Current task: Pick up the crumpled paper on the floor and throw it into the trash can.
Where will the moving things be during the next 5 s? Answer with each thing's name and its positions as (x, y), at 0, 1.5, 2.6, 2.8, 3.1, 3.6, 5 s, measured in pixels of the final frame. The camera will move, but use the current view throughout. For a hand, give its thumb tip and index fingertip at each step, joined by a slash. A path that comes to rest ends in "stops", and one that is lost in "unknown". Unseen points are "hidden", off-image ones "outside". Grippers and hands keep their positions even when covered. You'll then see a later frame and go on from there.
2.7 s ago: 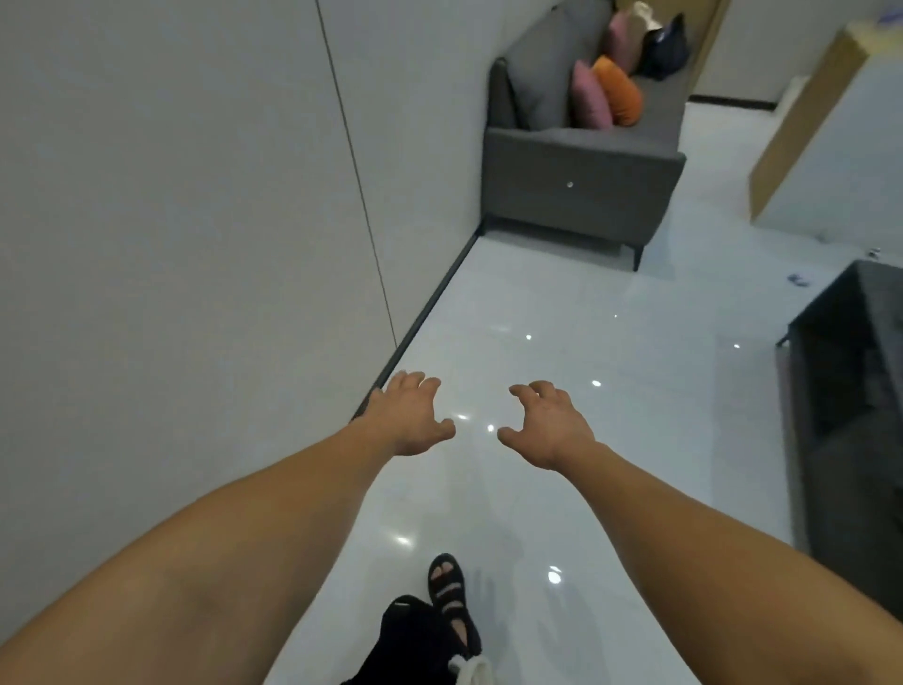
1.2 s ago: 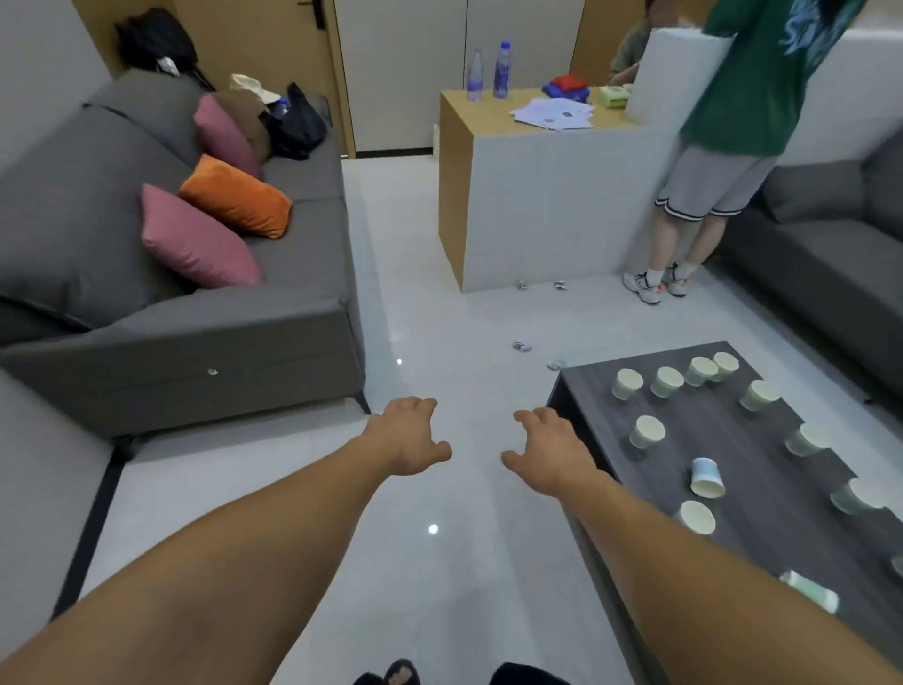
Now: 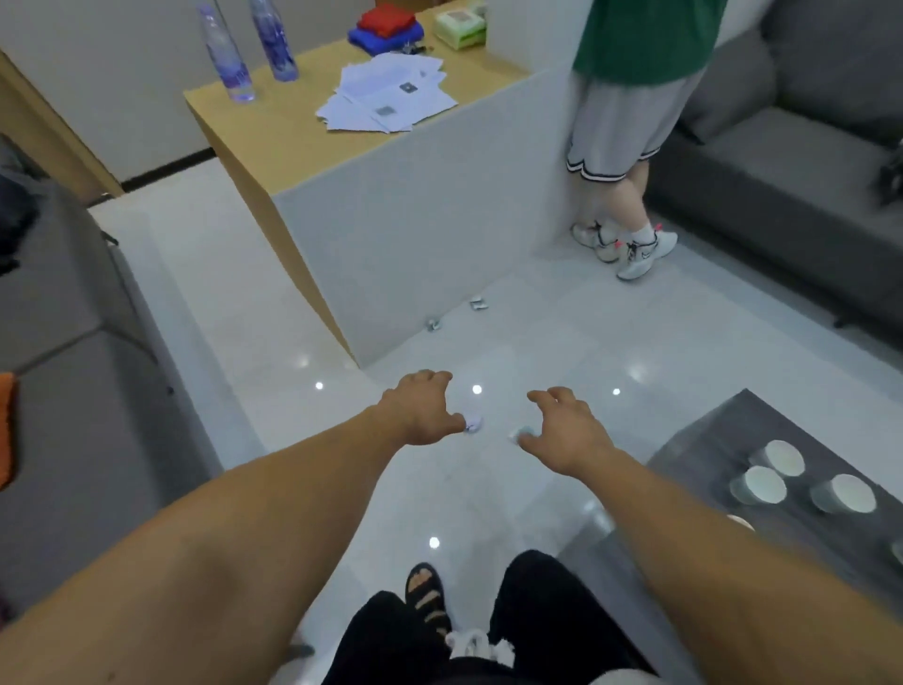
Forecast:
crumpled mostly white paper cup: hidden (527, 423) (488, 410) (492, 380) (468, 324) (352, 361) hidden
crushed blue and white paper cup: hidden (536, 440) (513, 425) (514, 397) (487, 337) (388, 332) hidden
left hand: (468, 418)/(445, 371) (525, 428)/(524, 420) (490, 412)/(489, 406) (494, 380)/(493, 376) (468, 326)/(465, 320) (356, 362)/(341, 357) unknown
right hand: (520, 433)/(531, 392) (536, 442)/(540, 436) (515, 430)/(517, 417) (514, 402)/(517, 385) (488, 342)/(486, 324) (393, 340)/(369, 320) unknown

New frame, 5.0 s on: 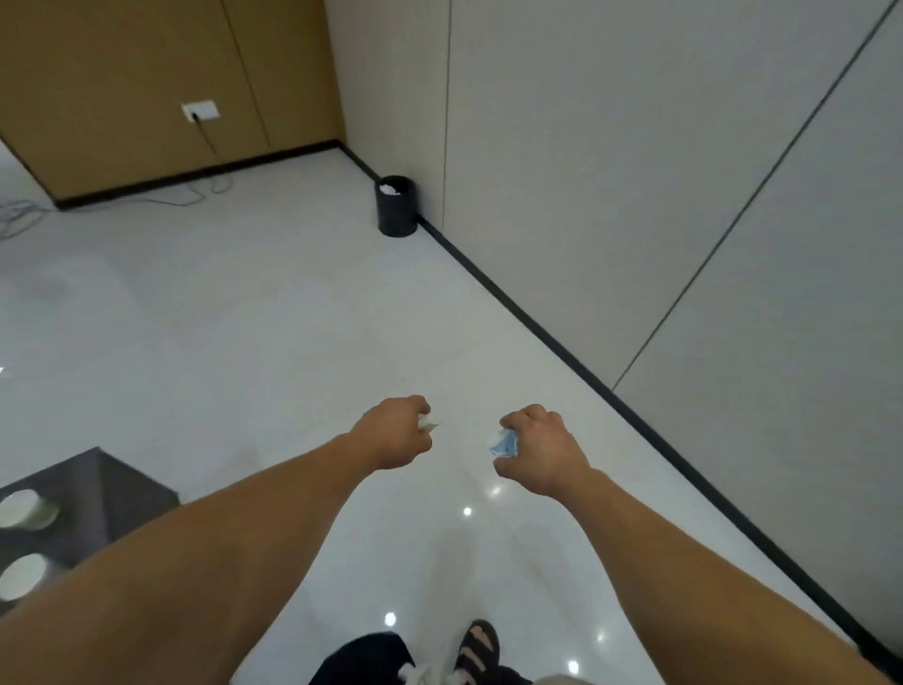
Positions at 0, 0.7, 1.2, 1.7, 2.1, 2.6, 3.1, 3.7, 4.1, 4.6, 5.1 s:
crumpled mostly white paper cup: (426, 422) (306, 233) (312, 148) (314, 106) (338, 82) (362, 71) (380, 124) hidden hidden hidden hidden
crushed blue and white paper cup: (505, 443) (354, 245) (356, 159) (343, 115) (356, 94) (379, 83) (388, 130) hidden hidden hidden hidden
left hand: (426, 434)/(425, 409) (301, 236)/(302, 228) (311, 149)/(309, 146) (311, 107)/(312, 104) (336, 82)/(338, 81) (359, 71)/(362, 70) (378, 123)/(382, 125) (392, 185)/(398, 181) (385, 137)/(391, 136) (377, 84)/(389, 86) (381, 86)/(402, 90)
right hand: (496, 458)/(502, 416) (351, 250)/(355, 230) (353, 162)/(355, 150) (339, 117)/(342, 108) (352, 95)/(358, 89) (375, 82)/(382, 80) (384, 129)/(393, 129) (392, 188)/(404, 186) (388, 145)/(400, 144) (378, 93)/(396, 95) (373, 99)/(393, 104)

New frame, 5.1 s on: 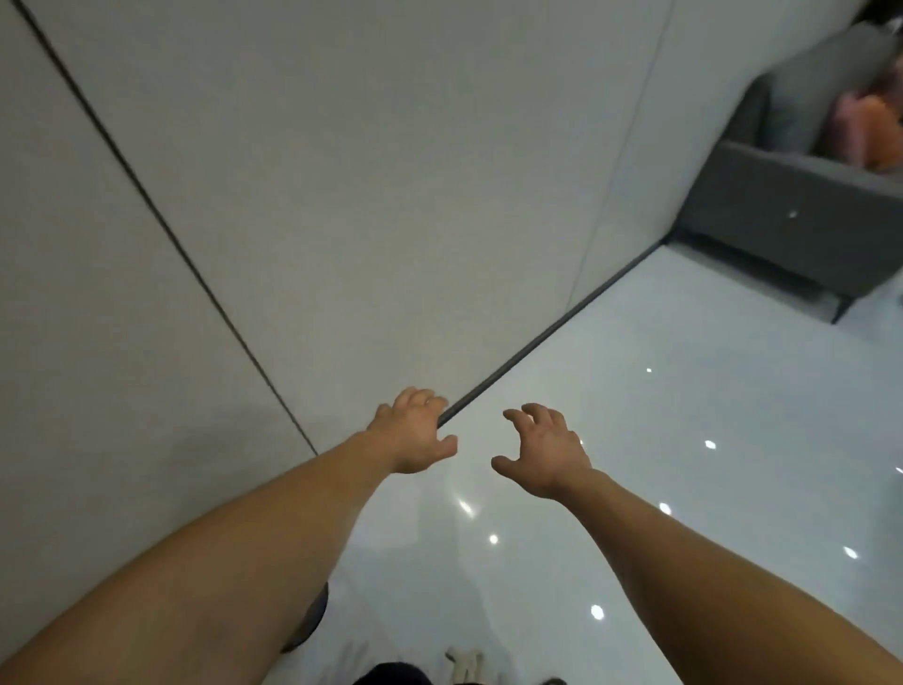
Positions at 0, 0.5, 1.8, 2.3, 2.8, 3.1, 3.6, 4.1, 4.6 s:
left hand: (456, 437)/(441, 396) (747, 390)/(734, 352) outside outside outside outside outside outside outside
right hand: (493, 455)/(508, 406) (766, 426)/(789, 395) outside outside outside outside outside outside outside

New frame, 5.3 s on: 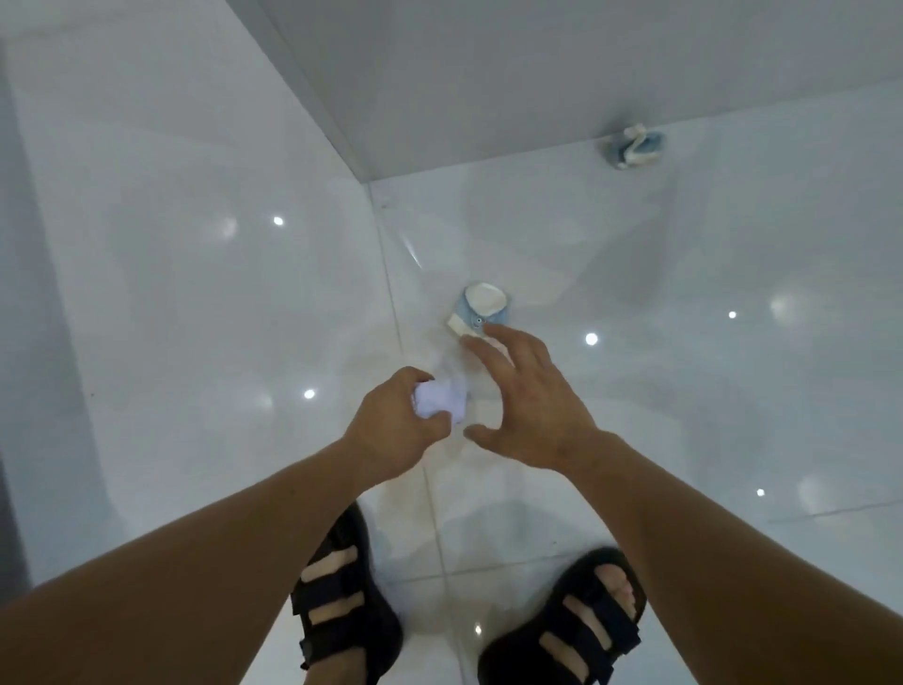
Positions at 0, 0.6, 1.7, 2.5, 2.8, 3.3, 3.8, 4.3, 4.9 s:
pale lilac crumpled paper: (440, 400) (335, 400) hidden hidden hidden hidden hidden hidden hidden
flattened blue and white paper cup: (480, 306) (446, 365) hidden hidden hidden hidden hidden hidden hidden
left hand: (450, 416)/(433, 387) (331, 416)/(307, 371) unknown
right hand: (466, 428)/(472, 338) (437, 378)/(438, 341) unknown

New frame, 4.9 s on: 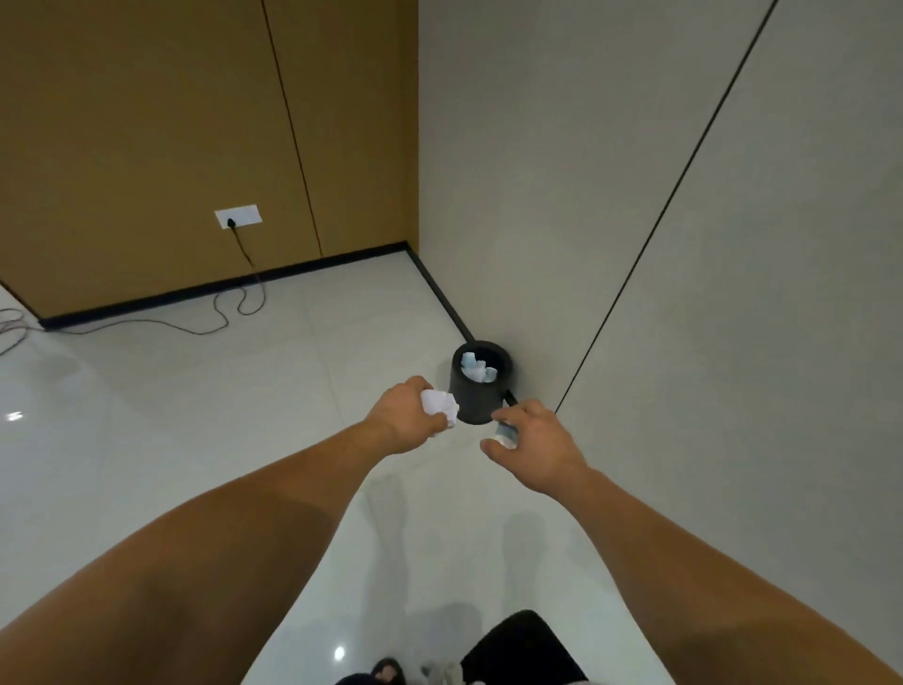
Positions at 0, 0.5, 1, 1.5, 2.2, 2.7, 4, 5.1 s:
pale lilac crumpled paper: (440, 405) (476, 277) (471, 269) (480, 343) (475, 312) hidden hidden hidden
flattened blue and white paper cup: (506, 434) (519, 297) (500, 290) (491, 351) (488, 314) hidden hidden hidden
left hand: (447, 417)/(430, 394) (482, 285)/(468, 275) (472, 271)/(466, 270) (482, 343)/(478, 337) (476, 316)/(474, 301) (482, 258)/(495, 247) outside unknown
right hand: (484, 442)/(494, 414) (504, 296)/(511, 287) (489, 286)/(498, 285) (482, 352)/(494, 345) (478, 322)/(494, 314) (495, 266)/(525, 261) outside unknown

